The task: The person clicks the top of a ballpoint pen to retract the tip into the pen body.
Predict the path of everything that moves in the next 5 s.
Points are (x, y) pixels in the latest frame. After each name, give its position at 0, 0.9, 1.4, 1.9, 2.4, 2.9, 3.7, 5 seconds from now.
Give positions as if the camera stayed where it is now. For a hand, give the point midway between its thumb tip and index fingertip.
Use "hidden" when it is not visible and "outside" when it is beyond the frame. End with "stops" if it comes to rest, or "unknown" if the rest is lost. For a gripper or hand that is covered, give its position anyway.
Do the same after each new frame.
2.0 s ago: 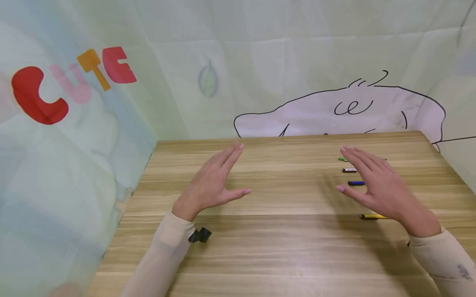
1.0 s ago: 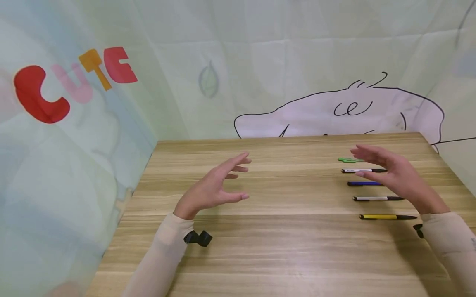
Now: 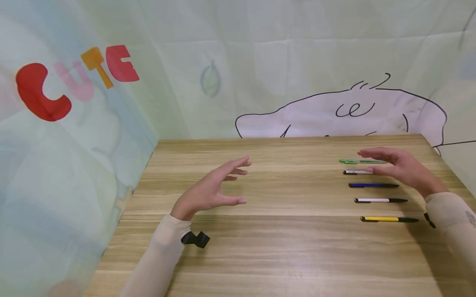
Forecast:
green pen: (363, 162) (363, 162) (363, 162) (364, 160) (368, 155) (368, 151) (358, 147) (354, 163)
left hand: (238, 179) (237, 182) (236, 182) (235, 181) (236, 180) (237, 179) (241, 175) (266, 158)
right hand: (353, 160) (354, 158) (350, 161) (351, 160) (355, 156) (354, 152) (344, 154) (324, 159)

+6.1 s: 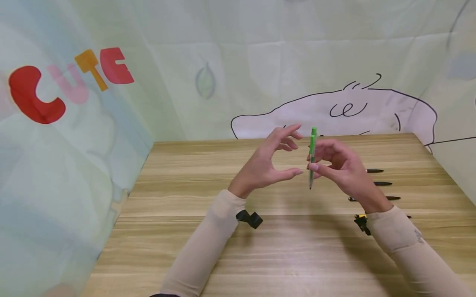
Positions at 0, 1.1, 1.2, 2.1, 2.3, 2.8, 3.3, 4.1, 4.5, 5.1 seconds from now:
green pen: (312, 158) (308, 160) (308, 160) (307, 161) (307, 160) (313, 160) (323, 160) (342, 156) (353, 155) (355, 155)
left hand: (291, 150) (300, 154) (300, 155) (299, 155) (298, 153) (280, 153) (259, 164) (239, 177) (233, 180) (230, 183)
right hand: (302, 158) (298, 159) (297, 159) (296, 156) (296, 156) (301, 158) (312, 159) (329, 155) (339, 151) (339, 155)

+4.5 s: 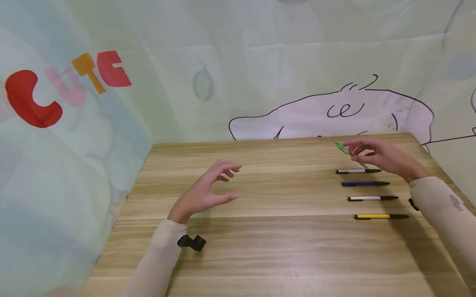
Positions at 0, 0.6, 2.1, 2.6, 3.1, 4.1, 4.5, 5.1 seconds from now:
white pen with black grip: (358, 171) (358, 171) (358, 171) (358, 171) (357, 170) (354, 165) (349, 165) (333, 172)
left hand: (231, 181) (229, 184) (227, 186) (227, 186) (229, 185) (233, 179) (237, 168) (248, 162)
right hand: (337, 151) (337, 155) (340, 165) (341, 170) (344, 171) (341, 164) (333, 160) (316, 163)

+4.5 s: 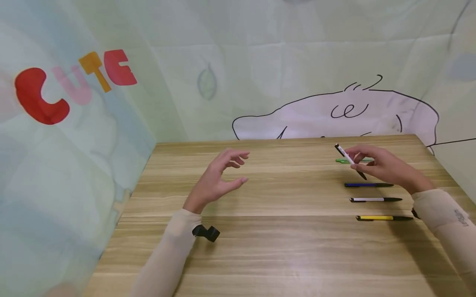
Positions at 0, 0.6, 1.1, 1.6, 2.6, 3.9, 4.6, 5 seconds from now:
white pen with black grip: (351, 162) (333, 164) (320, 163) (311, 163) (302, 157) (302, 158) (302, 157) (309, 160)
left hand: (240, 166) (251, 161) (266, 155) (280, 151) (294, 151) (296, 152) (291, 152) (279, 154)
right hand: (336, 160) (319, 163) (308, 164) (300, 163) (291, 158) (293, 155) (291, 156) (297, 160)

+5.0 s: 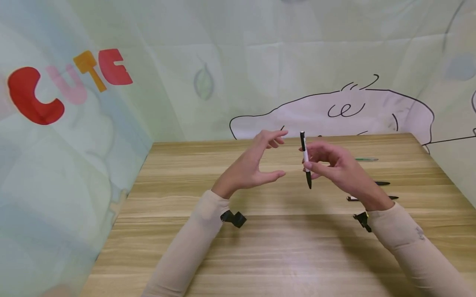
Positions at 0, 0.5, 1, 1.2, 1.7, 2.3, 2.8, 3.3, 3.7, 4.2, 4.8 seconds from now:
white pen with black grip: (306, 159) (320, 162) (336, 157) (340, 157) (351, 158) (358, 162) (359, 165) (359, 167) (359, 169) (358, 170) (351, 170)
left hand: (276, 153) (257, 162) (242, 167) (237, 168) (229, 170) (223, 174) stops
right hand: (294, 159) (307, 162) (322, 159) (327, 158) (336, 157) (342, 160) (341, 164) (342, 168) (343, 170) (344, 171) (346, 167)

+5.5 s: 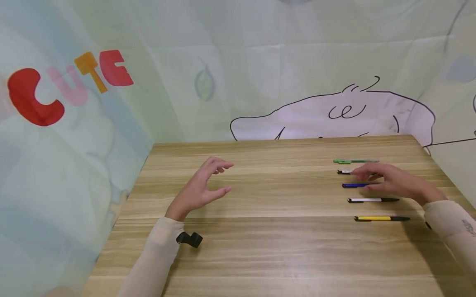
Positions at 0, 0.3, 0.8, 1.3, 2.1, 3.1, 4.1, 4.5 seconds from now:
blue pen with black grip: (363, 186) (363, 186) (364, 184) (364, 182) (359, 173) (341, 162) (326, 156) (320, 153)
left hand: (224, 177) (224, 177) (224, 178) (226, 176) (232, 171) (252, 161) (271, 154) (278, 150)
right hand: (345, 181) (347, 182) (348, 184) (350, 183) (347, 173) (328, 162) (313, 156) (308, 154)

